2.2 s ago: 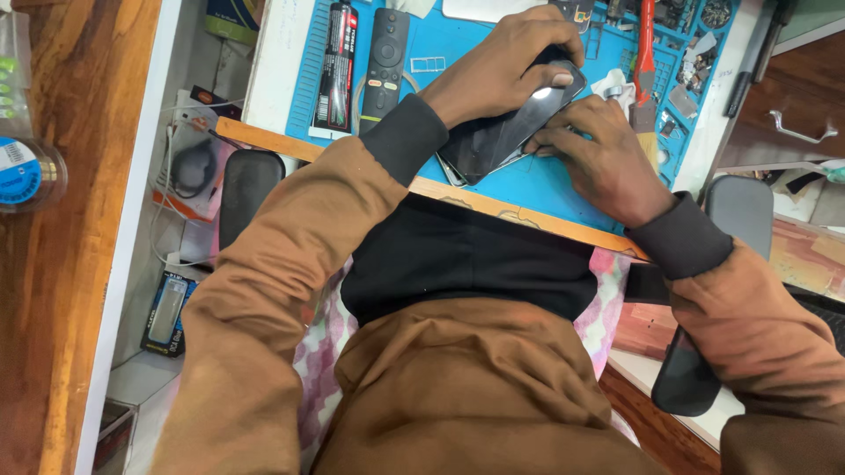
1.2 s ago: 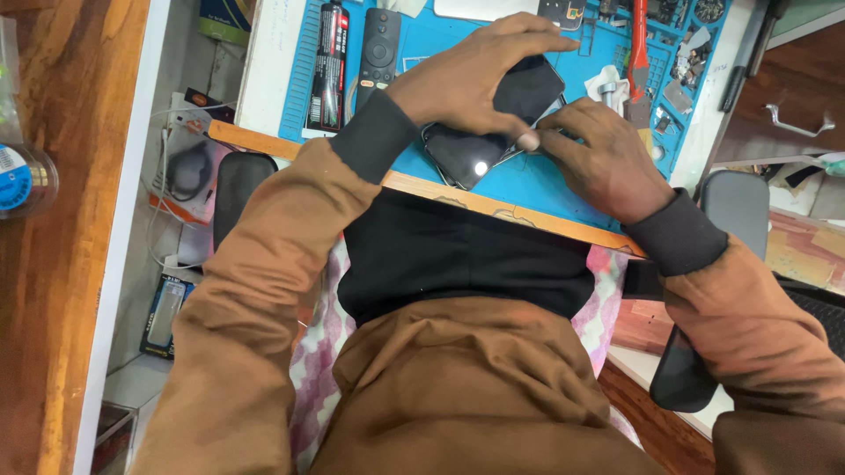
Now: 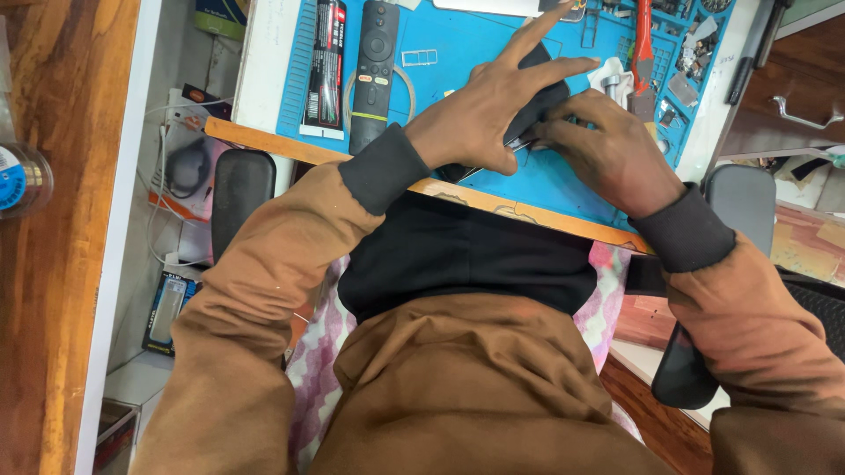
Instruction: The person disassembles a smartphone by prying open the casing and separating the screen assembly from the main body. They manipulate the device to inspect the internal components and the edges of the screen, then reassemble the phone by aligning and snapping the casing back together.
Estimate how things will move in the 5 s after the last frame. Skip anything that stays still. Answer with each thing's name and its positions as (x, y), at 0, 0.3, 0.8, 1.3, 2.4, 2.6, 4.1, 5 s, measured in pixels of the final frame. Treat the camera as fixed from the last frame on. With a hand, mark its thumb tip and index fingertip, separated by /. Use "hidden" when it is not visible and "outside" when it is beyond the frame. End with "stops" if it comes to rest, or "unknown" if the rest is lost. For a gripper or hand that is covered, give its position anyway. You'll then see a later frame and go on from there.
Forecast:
left hand: (514, 160)/(592, 64) (512, 156)/(587, 61) (510, 155)/(582, 65) (513, 158)/(584, 57) (506, 159)/(575, 79) (504, 156)/(574, 80) (512, 157)/(570, 88) (509, 165)/(579, 92)
right hand: (551, 148)/(539, 138) (557, 154)/(533, 140) (550, 152)/(537, 137) (560, 148)/(537, 129) (561, 157)/(531, 143) (560, 165)/(527, 140) (548, 158)/(531, 150) (558, 157)/(533, 153)

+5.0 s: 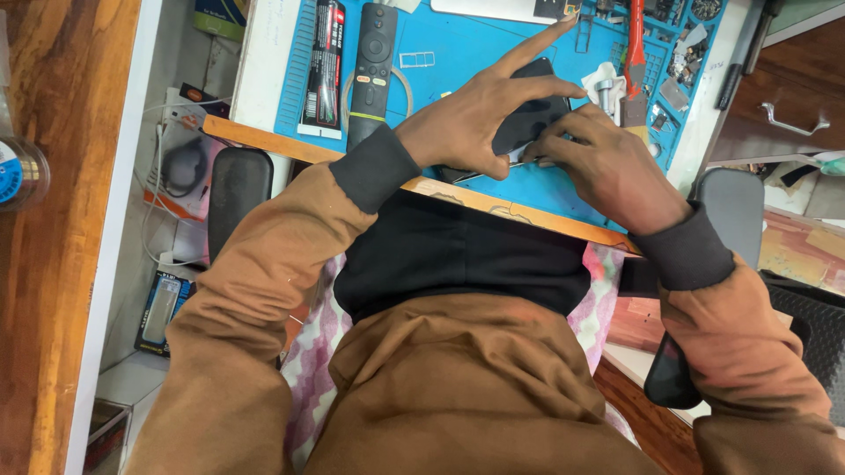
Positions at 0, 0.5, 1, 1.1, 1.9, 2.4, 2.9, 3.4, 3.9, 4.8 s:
black-screened smartphone with silver back casing: (504, 123) (508, 125) (508, 126) (508, 128) (509, 131) (510, 133) (511, 136) (509, 136) (512, 132) (516, 144)
left hand: (508, 168)/(576, 96) (509, 170)/(583, 84) (512, 164)/(574, 102) (504, 168)/(571, 104) (514, 170)/(577, 90) (509, 177)/(567, 95) (502, 181)/(559, 103) (509, 178)/(532, 91) (513, 174)/(516, 92) (486, 111)/(509, 101)
right hand: (555, 160)/(531, 155) (561, 164)/(531, 156) (555, 174)/(529, 150) (559, 175)/(530, 151) (585, 203)/(533, 160) (596, 212)/(531, 168) (564, 173)/(582, 119) (572, 147)/(577, 106) (578, 148)/(566, 85) (579, 157)/(582, 108)

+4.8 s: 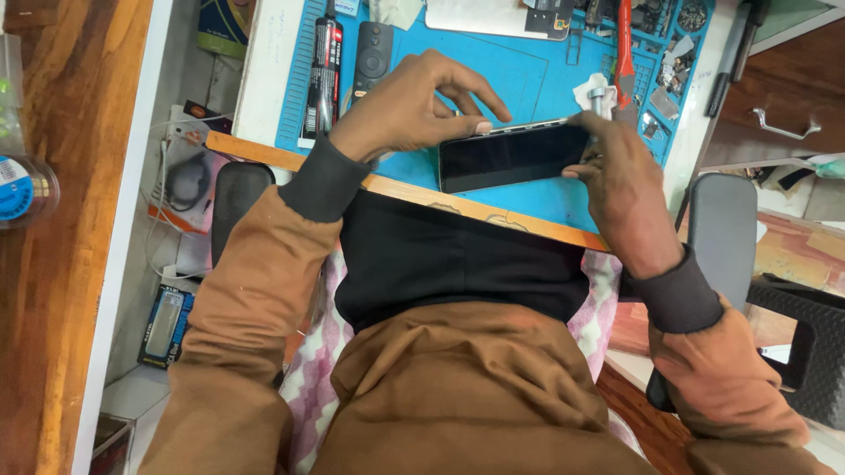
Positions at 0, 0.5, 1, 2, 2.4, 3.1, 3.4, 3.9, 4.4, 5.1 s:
black-screened smartphone with silver back casing: (512, 154) (513, 158) (513, 157) (519, 157) (520, 159) (523, 164) (520, 153) (520, 119) (528, 121) (527, 138)
left hand: (482, 123)/(504, 113) (477, 121)/(510, 128) (483, 141)/(508, 120) (489, 176)/(486, 158) (493, 176)/(492, 156) (485, 165)/(474, 119) (503, 124)/(508, 113) (482, 91)/(486, 93) (544, 106)/(494, 116) (539, 138)/(484, 136)
right hand: (574, 166)/(575, 119) (590, 173)/(560, 130) (574, 178)/(554, 136) (572, 182)/(555, 134) (571, 171)/(559, 147) (568, 163)/(573, 130) (575, 138)/(586, 95) (588, 126)/(604, 67) (576, 138)/(608, 61) (601, 128)/(569, 120)

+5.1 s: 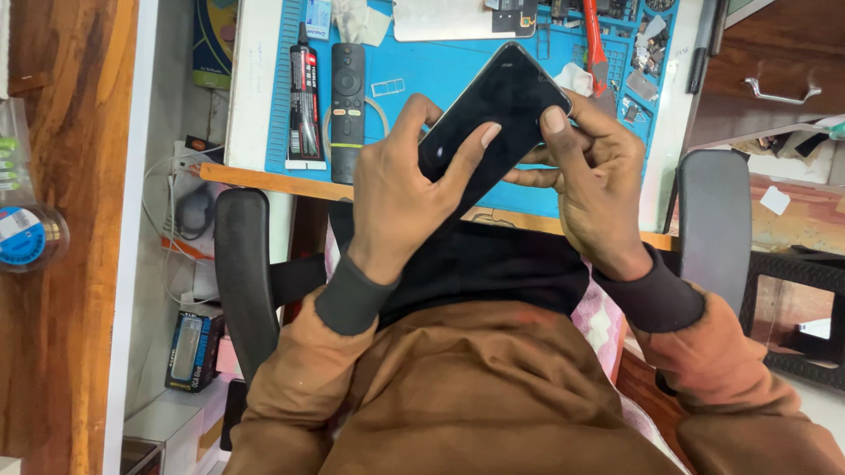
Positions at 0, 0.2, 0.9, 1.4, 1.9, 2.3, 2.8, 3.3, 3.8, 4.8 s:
black-screened smartphone with silver back casing: (486, 135) (481, 152) (514, 168) (472, 173) (449, 168) (451, 173) (460, 180) (459, 186) (452, 197) (480, 213)
left hand: (494, 133)/(444, 137) (486, 154)/(454, 134) (486, 175)/(475, 142) (421, 171)/(410, 120) (505, 149)/(429, 71) (509, 148)/(467, 79) (513, 151)/(464, 89) (505, 157)/(470, 100) (507, 169)/(471, 102) (522, 238)/(505, 144)
right hand: (555, 116)/(529, 112) (547, 123)/(521, 102) (541, 180)/(556, 119) (504, 218)/(525, 166) (510, 210)/(494, 192) (504, 197)/(486, 187) (507, 195)/(491, 200) (494, 204)/(483, 207) (506, 199)/(491, 167) (543, 170)/(516, 150)

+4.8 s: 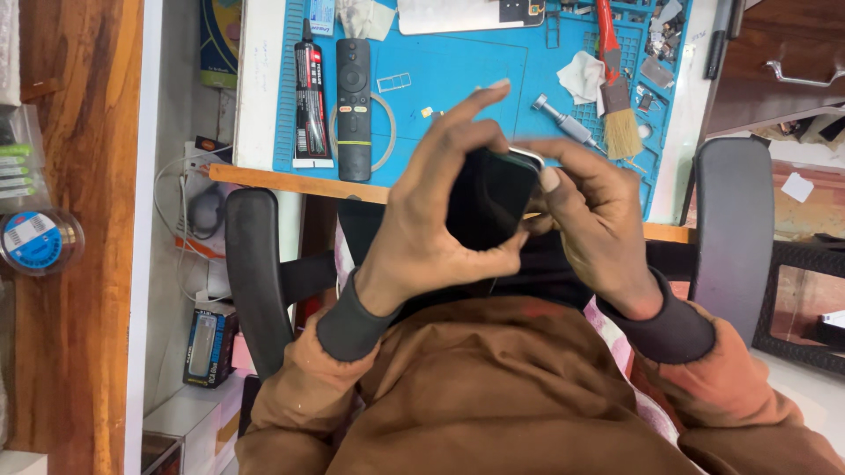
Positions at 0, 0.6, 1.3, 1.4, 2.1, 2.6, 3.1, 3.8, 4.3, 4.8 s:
black-screened smartphone with silver back casing: (481, 214) (461, 202) (470, 209) (470, 209) (463, 204) (461, 199) stops
left hand: (524, 239)/(502, 145) (504, 222)/(486, 100) (508, 233)/(522, 110) (506, 234)/(522, 110) (493, 214)/(517, 102) (484, 201)/(506, 101) (490, 213)/(511, 104) (486, 222)/(509, 117) (483, 201)/(506, 104) (492, 205)/(513, 113)
right hand: (545, 168)/(517, 148) (519, 186)/(510, 157) (519, 212)/(529, 195) (517, 213)/(526, 198) (518, 188)/(514, 189) (516, 186)/(496, 185) (510, 189)/(503, 196) (506, 197)/(503, 209) (502, 180)/(496, 192) (509, 195)/(495, 194)

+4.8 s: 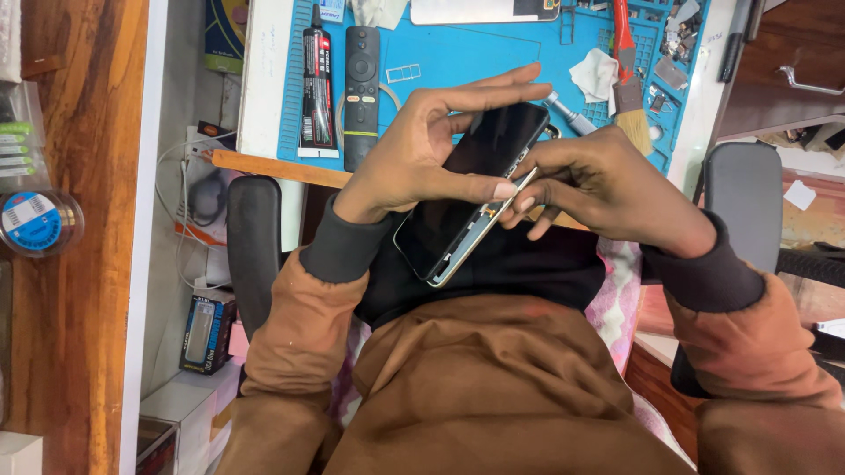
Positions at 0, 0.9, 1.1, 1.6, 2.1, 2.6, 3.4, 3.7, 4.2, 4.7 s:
black-screened smartphone with silver back casing: (474, 191) (465, 188) (464, 188) (464, 188) (461, 190) (462, 187) (460, 185) (459, 181) (461, 183) (459, 193)
left hand: (507, 200)/(534, 106) (496, 202)/(526, 98) (493, 198)/(522, 104) (489, 195)/(520, 101) (488, 198)/(516, 107) (482, 191)/(511, 101) (482, 181)/(510, 103) (465, 156)/(502, 80) (477, 168)/(513, 87) (484, 179)/(521, 114)
right hand: (523, 191)/(508, 189) (515, 184)/(511, 189) (513, 186)/(507, 189) (507, 180)/(506, 166) (507, 184)/(501, 186) (504, 184)/(495, 177) (504, 178)/(492, 174) (509, 176)/(487, 172) (504, 176)/(494, 181) (510, 190)/(492, 197)

